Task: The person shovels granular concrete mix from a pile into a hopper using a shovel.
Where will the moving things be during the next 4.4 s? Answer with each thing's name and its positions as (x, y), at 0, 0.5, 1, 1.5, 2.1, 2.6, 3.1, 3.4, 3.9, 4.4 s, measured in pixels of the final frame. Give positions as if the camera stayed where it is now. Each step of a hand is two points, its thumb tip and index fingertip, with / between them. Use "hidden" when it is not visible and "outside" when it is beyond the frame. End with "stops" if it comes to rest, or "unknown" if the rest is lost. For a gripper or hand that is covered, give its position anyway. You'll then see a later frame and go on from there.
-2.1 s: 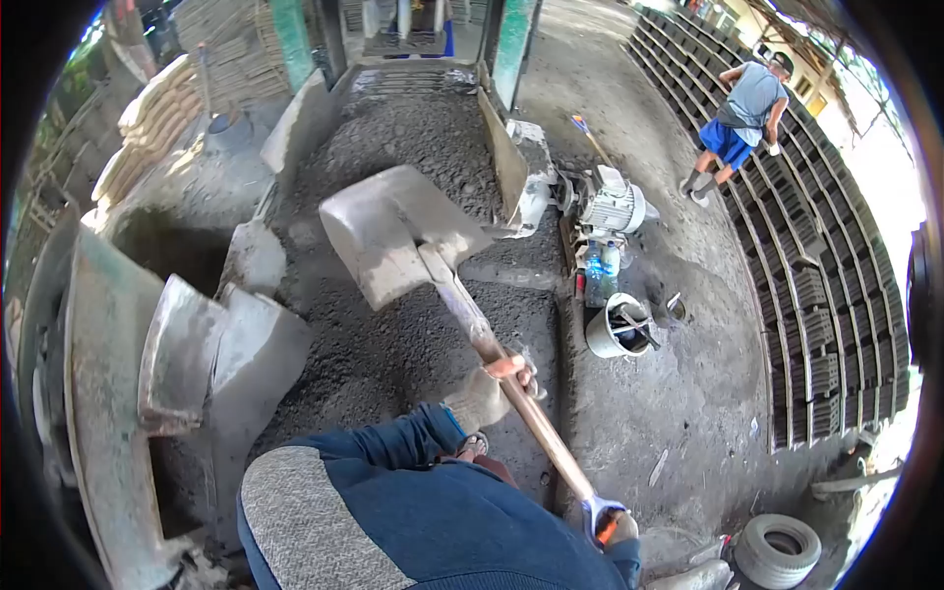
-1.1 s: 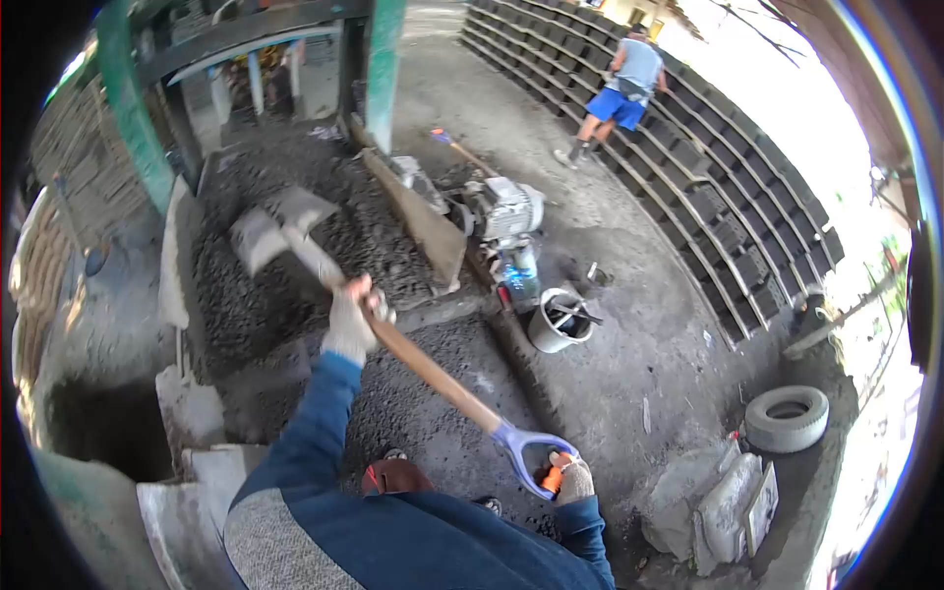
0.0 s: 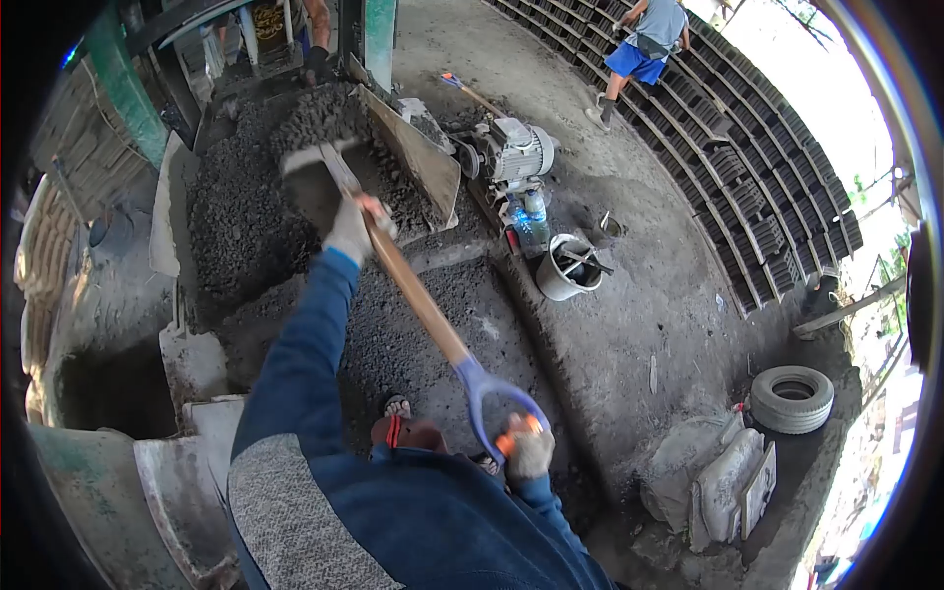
shovel with wooden shaft and purple D-grip: (395, 265) (507, 312) (371, 395) (357, 198) (449, 386) (411, 473) (380, 543) (379, 516) (404, 520) outside
left hand: (372, 198)/(369, 212) (417, 221)/(451, 252) (299, 315)/(407, 294) (313, 162)/(313, 172) (486, 408)/(478, 411) (678, 582)/(666, 569) outside outside (416, 521)/(419, 516) outside
right hand: (513, 421)/(512, 425) (760, 446)/(768, 426) unknown

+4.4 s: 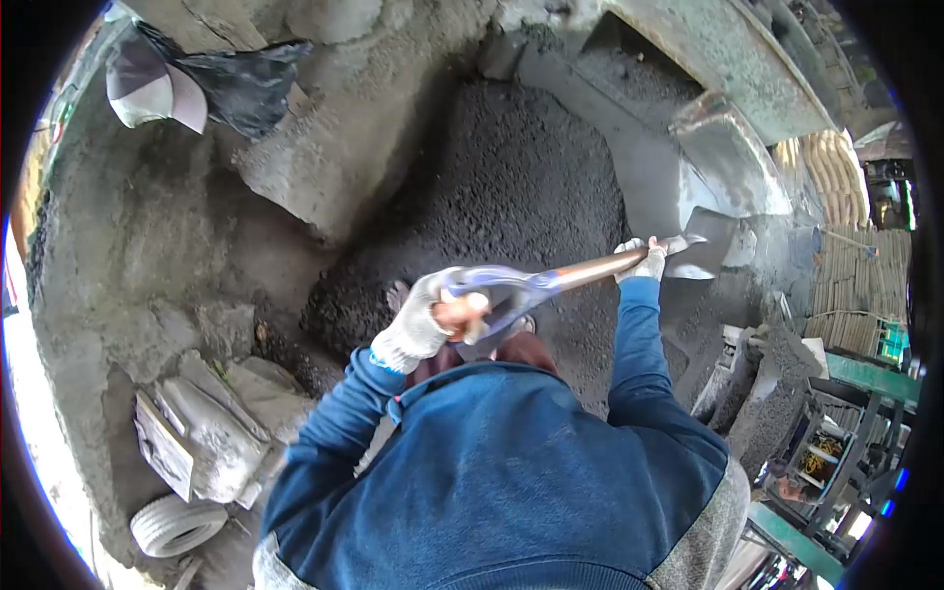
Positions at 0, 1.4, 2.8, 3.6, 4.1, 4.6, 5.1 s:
shovel with wooden shaft and purple D-grip: (597, 268) (478, 263) (445, 302) (438, 272) (601, 285) (802, 375) (675, 385)
left hand: (485, 300)/(482, 309) (345, 305)/(355, 320) (332, 407)/(347, 409) (356, 349)/(366, 358) (441, 262)/(443, 283) (769, 364)/(779, 341) (542, 300)/(548, 277)
right hand: (655, 237)/(646, 241) (489, 242)/(488, 245) (437, 300)/(437, 302) (435, 261)/(437, 266) (604, 272)/(601, 272) (806, 379)/(805, 380) (671, 360)/(674, 358)

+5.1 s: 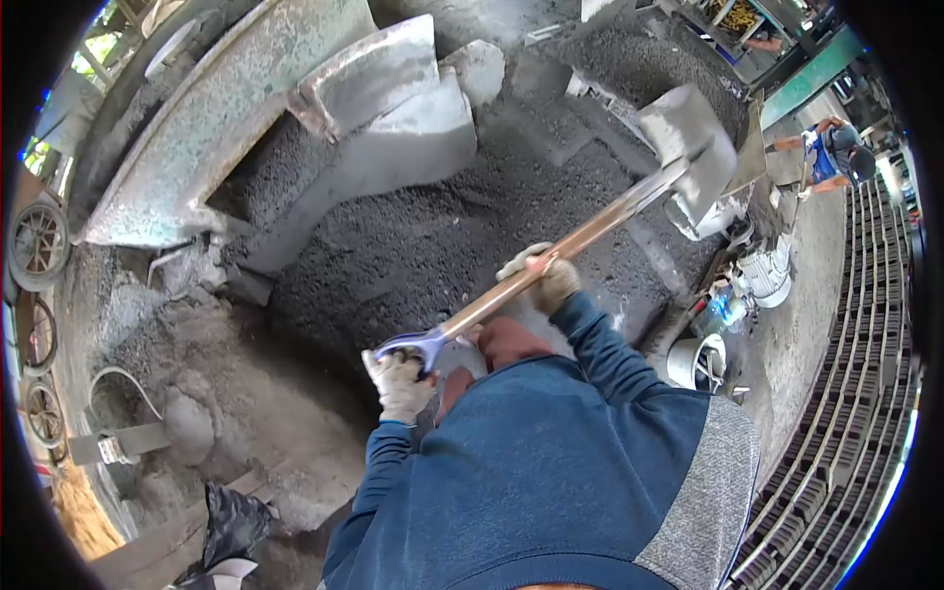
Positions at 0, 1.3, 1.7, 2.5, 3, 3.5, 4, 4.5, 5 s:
shovel with wooden shaft and purple D-grip: (568, 248) (623, 280) (618, 167) (638, 204) (586, 132) (600, 179) (620, 243) (579, 345) (594, 279)
left hand: (436, 374)/(418, 361) (601, 259)/(599, 260) (613, 158)/(613, 163) (655, 220)/(650, 223) (584, 101)/(575, 97) (613, 187)/(600, 184) (607, 244)/(603, 251) (572, 367)/(568, 371) (587, 298)/(581, 301)
right hand: (528, 261)/(530, 252) (731, 364)/(726, 359) (674, 239)/(672, 242) (686, 275)/(683, 272) (609, 133)/(605, 133) (647, 241)/(647, 241) (658, 298)/(668, 290) (571, 458)/(574, 461) (570, 346)/(572, 349)

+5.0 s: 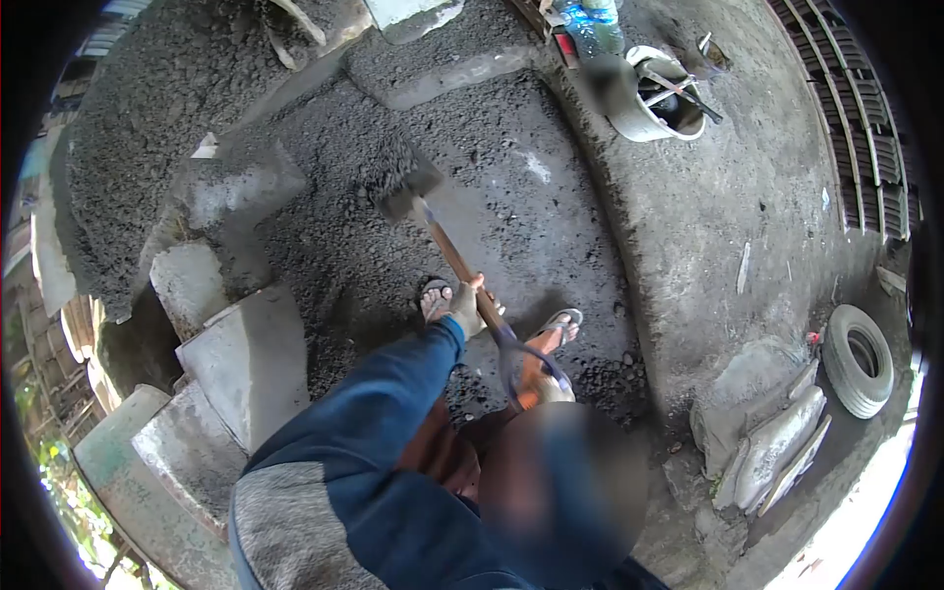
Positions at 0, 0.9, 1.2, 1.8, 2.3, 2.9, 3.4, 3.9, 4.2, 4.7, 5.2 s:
shovel with wooden shaft and purple D-grip: (460, 270) (432, 241) (471, 289) (556, 404) outside (163, 447) (577, 401) (553, 335) (460, 251) (466, 235) (437, 231)
left hand: (485, 280)/(486, 295) (422, 258)/(434, 274) (477, 273)/(476, 280) (589, 415)/(584, 413) outside (215, 579)/(258, 573) (597, 396)/(592, 402) (559, 334)/(556, 340) (467, 248)/(462, 256) (487, 235)/(481, 245) (470, 243)/(467, 251)
right hand: (539, 381)/(545, 376) (492, 333)/(495, 324) (545, 400)/(547, 399) (628, 453)/(628, 452) (711, 574)/(729, 549) (584, 463)/(587, 458) (664, 501)/(667, 497) (601, 461)/(602, 456) (486, 371)/(489, 358) (538, 369)/(542, 361) (523, 352)/(525, 340)

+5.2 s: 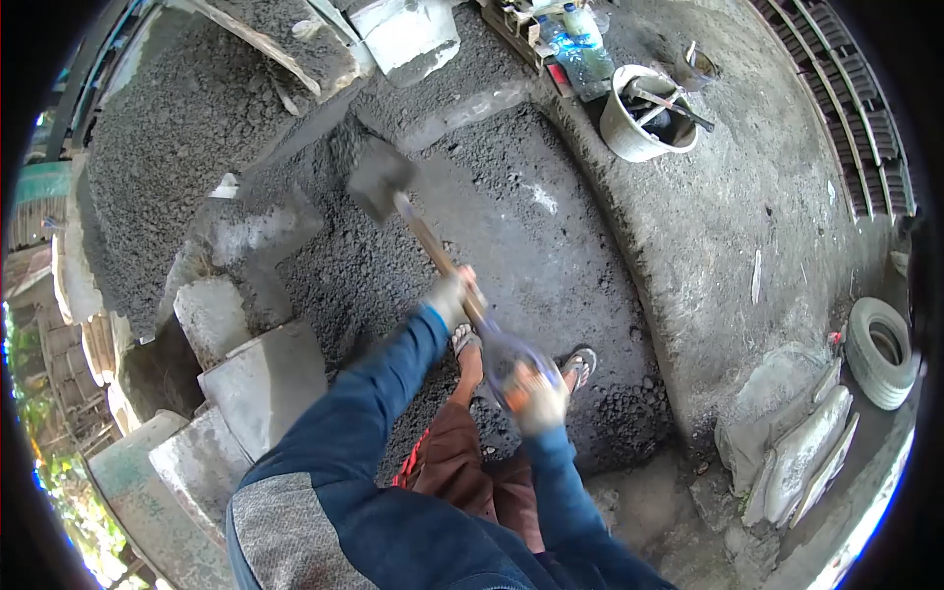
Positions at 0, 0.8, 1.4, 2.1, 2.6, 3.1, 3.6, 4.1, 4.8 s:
shovel with wooden shaft and purple D-grip: (441, 261) (386, 219) (456, 304) (502, 404) hidden (334, 342) (160, 301) (129, 242) (401, 386)
left hand: (475, 272)/(473, 280) (375, 247)/(382, 259) (462, 298)/(470, 308) (574, 455)/(571, 449) unknown
right hand: (526, 371)/(528, 360) (434, 287)/(434, 286) (535, 414)/(533, 412) (655, 476)/(655, 478) unknown

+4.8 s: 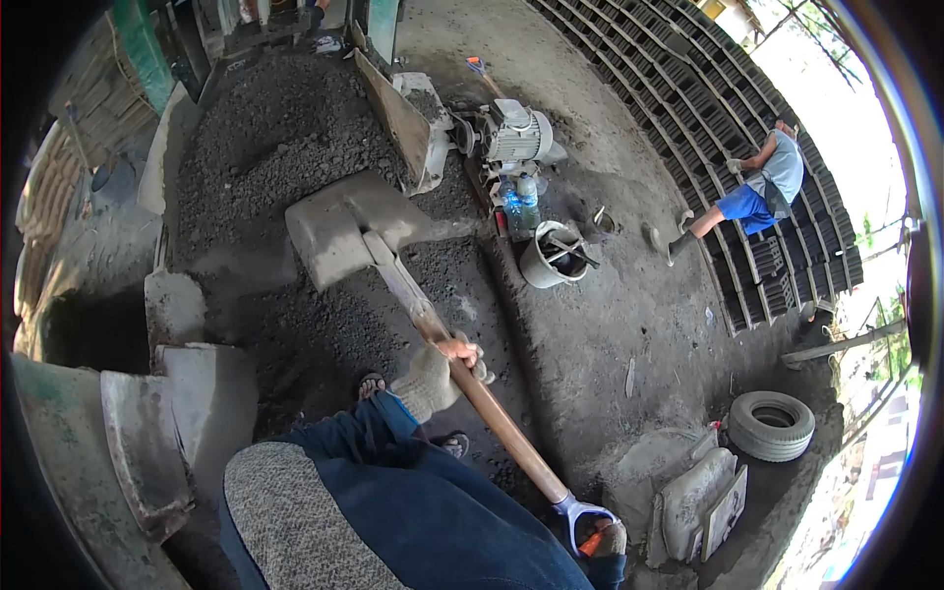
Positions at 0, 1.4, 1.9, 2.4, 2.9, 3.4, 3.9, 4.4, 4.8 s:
shovel with wooden shaft and purple D-grip: (428, 324) (404, 296) (285, 118) (401, 315) (356, 323) (338, 268) (394, 378) (468, 449) (374, 374)
left hand: (468, 348)/(462, 349) (356, 257)/(473, 254) (241, 118)/(270, 113) (445, 347)/(452, 343) (350, 306)/(348, 310) (332, 248)/(334, 255) (386, 356)/(389, 364) (484, 454)/(483, 459) (377, 365)/(374, 367)

